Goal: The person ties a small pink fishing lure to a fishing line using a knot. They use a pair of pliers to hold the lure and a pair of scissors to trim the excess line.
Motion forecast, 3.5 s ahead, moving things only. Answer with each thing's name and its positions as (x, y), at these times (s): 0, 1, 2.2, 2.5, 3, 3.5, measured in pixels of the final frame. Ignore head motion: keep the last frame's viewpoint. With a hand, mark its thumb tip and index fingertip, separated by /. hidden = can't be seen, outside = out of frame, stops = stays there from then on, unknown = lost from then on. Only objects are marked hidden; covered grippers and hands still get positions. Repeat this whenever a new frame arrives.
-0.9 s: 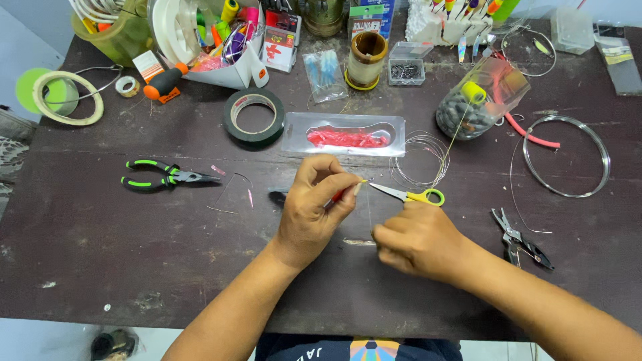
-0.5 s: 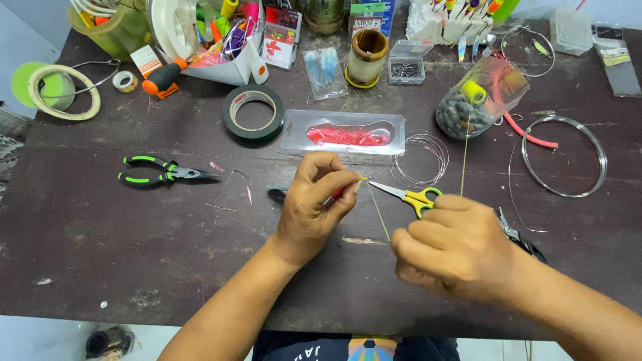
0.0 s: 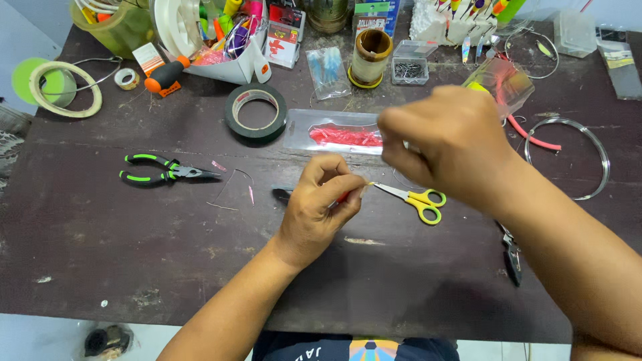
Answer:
thin yellow fishing line: (464, 173) (455, 176) (444, 147) (449, 152) (458, 139) (450, 157)
right hand: (399, 123)/(408, 143) (396, 254)/(401, 258) (385, 189)/(367, 181) (388, 203)/(381, 206) (417, 187)/(422, 142) (485, 181)/(484, 161)

